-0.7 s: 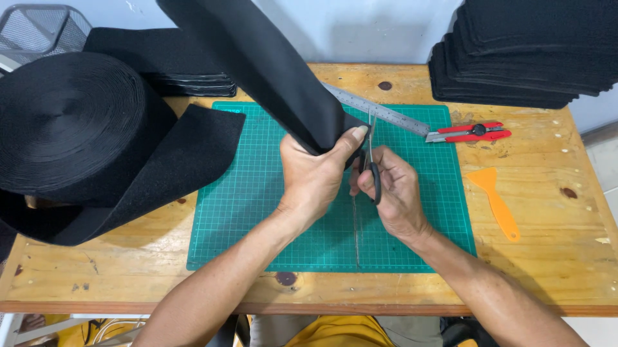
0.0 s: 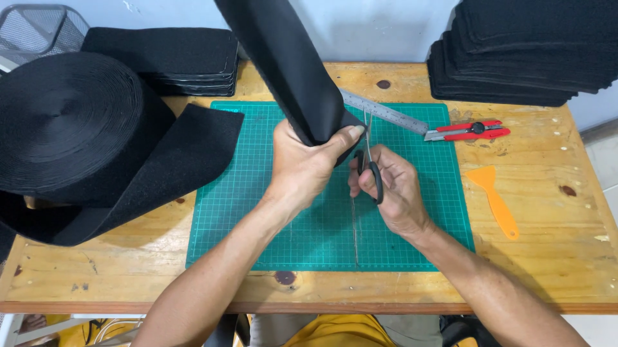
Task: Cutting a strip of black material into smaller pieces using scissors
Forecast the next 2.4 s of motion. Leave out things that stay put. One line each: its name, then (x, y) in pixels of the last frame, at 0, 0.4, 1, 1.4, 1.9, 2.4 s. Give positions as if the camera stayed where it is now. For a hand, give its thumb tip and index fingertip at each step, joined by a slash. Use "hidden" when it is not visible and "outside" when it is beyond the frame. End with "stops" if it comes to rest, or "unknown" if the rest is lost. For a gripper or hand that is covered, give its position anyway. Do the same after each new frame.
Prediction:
black fabric strip: (290, 66) (298, 64) (304, 66) stops
black-handled scissors: (370, 161) (366, 160) (362, 162) (360, 164) stops
left hand: (366, 133)/(353, 127) (355, 130)/(344, 127) (351, 135)/(341, 127) (350, 137)/(340, 125) (346, 139)/(339, 122) (342, 139)/(337, 121)
right hand: (356, 172)/(351, 168) (358, 173)/(353, 172) (354, 178)/(353, 177) (352, 180)/(353, 181) (350, 181)/(352, 184) (348, 183)/(350, 185)

